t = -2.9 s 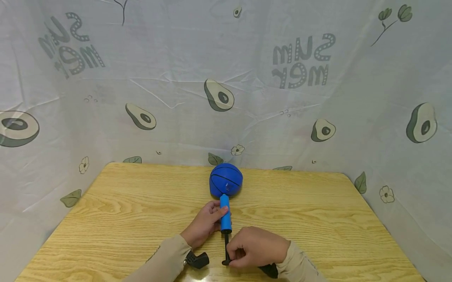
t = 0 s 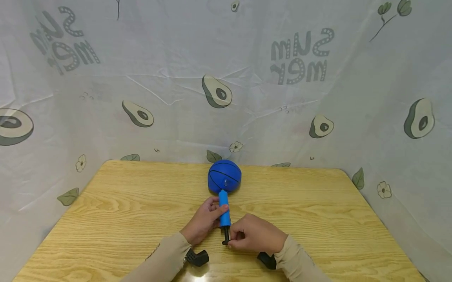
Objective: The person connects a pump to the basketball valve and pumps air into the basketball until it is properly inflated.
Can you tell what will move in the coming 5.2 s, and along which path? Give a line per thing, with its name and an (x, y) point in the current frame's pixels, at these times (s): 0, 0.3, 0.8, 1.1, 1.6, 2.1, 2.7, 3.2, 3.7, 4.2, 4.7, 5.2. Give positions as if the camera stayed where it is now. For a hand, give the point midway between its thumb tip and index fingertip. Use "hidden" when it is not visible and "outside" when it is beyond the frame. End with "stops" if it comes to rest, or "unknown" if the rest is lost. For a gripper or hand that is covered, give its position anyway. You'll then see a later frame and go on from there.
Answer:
right hand: (235, 246) (235, 242) (235, 250) (234, 261) (234, 253) (234, 241) (234, 254) (232, 270) (235, 246) (235, 247) (233, 270) (234, 268)

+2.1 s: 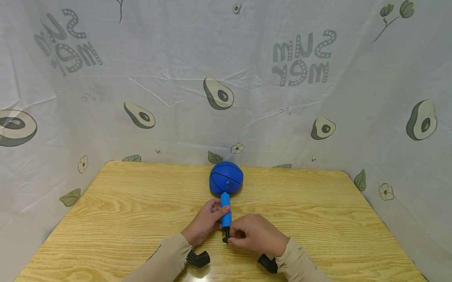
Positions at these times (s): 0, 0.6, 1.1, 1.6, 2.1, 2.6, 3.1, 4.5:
right hand: (235, 242) (235, 256) (233, 271) (237, 248) (236, 249) (235, 272) stops

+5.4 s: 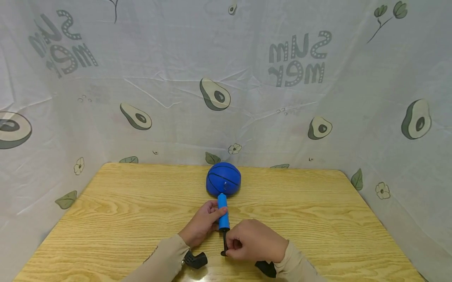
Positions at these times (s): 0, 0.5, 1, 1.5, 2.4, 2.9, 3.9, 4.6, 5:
right hand: (234, 254) (232, 242) (230, 269) (229, 272) (234, 251) (230, 277) (232, 245) (229, 268) (225, 280)

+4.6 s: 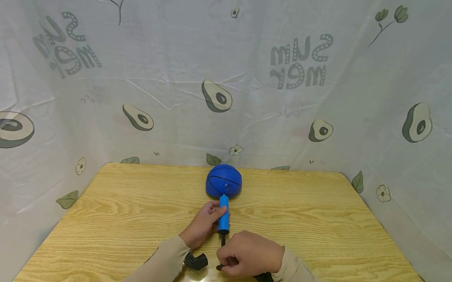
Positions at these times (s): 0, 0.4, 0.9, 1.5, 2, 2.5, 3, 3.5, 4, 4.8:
right hand: (230, 269) (226, 281) (233, 248) (231, 254) outside (230, 263) (231, 247) (230, 267) outside (236, 247)

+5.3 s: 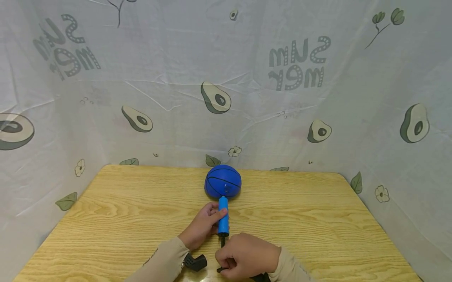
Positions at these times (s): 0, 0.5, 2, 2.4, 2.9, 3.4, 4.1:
right hand: (230, 271) outside (226, 279) (227, 278) (234, 248) (235, 253) (231, 281)

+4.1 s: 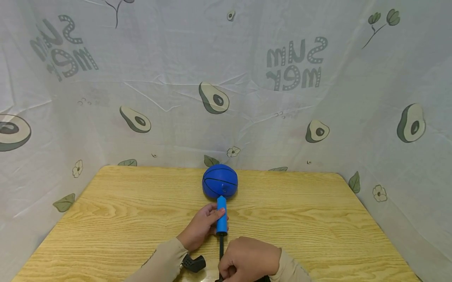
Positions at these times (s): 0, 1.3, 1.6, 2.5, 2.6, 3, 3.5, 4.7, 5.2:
right hand: (230, 281) (226, 279) outside (233, 251) (233, 254) (230, 278) (230, 271) (230, 280) (230, 275)

